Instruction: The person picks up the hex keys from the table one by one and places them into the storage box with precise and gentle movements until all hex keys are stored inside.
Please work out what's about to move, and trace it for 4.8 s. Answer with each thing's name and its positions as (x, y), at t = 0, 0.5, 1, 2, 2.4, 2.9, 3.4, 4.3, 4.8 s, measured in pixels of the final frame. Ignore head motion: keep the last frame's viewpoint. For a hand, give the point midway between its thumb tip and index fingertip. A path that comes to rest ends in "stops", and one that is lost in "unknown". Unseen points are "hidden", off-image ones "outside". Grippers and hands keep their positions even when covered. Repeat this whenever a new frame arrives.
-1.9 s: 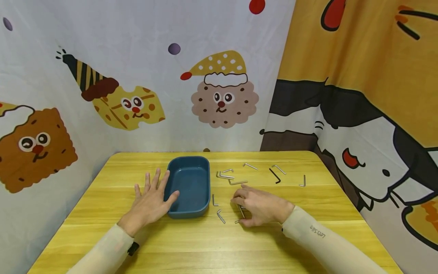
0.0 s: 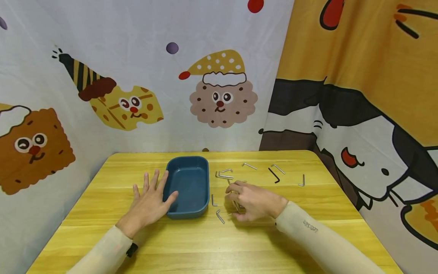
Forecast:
long silver hex key: (237, 206) (231, 197) (223, 187) (199, 173) (188, 173) (180, 178) (178, 184) stops
right hand: (231, 210) (226, 198) (218, 188) (193, 176) (182, 175) (177, 179) (176, 180) (200, 176) (217, 178)

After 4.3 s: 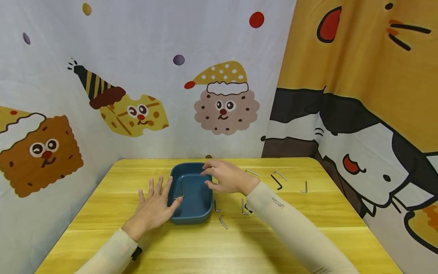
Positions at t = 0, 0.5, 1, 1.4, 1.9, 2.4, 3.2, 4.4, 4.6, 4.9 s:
right hand: (204, 181) (221, 183) (229, 195) (226, 211) (224, 223) (222, 227) stops

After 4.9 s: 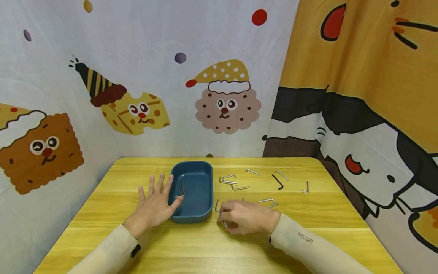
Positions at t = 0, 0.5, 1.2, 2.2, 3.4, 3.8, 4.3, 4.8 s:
short silver hex key: (224, 224) (225, 222) (224, 215) (216, 197) (194, 178) (187, 175) (183, 173) (186, 183)
right hand: (224, 228) (224, 226) (223, 217) (214, 200) (192, 182) (185, 179) (179, 176) (179, 177)

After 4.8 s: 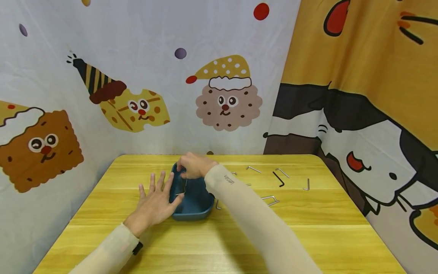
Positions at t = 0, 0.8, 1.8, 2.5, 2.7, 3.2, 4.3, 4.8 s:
small silver hex key: (217, 205) (217, 205) (217, 205) (217, 205) (217, 205) (219, 207) (228, 206) (228, 207)
right hand: (179, 175) (184, 174) (210, 180) (221, 193) (221, 199) (220, 211) (228, 211) (228, 211)

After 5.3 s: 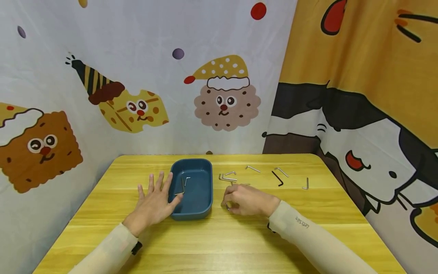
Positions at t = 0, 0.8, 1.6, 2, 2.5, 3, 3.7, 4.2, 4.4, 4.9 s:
small silver hex key: (227, 205) (226, 205) (226, 200) (226, 194) (223, 187) (219, 181) (209, 177) (196, 174) (191, 173) (182, 170)
right hand: (226, 210) (225, 208) (227, 201) (226, 196) (223, 189) (219, 183) (208, 178) (195, 176) (190, 174) (180, 173)

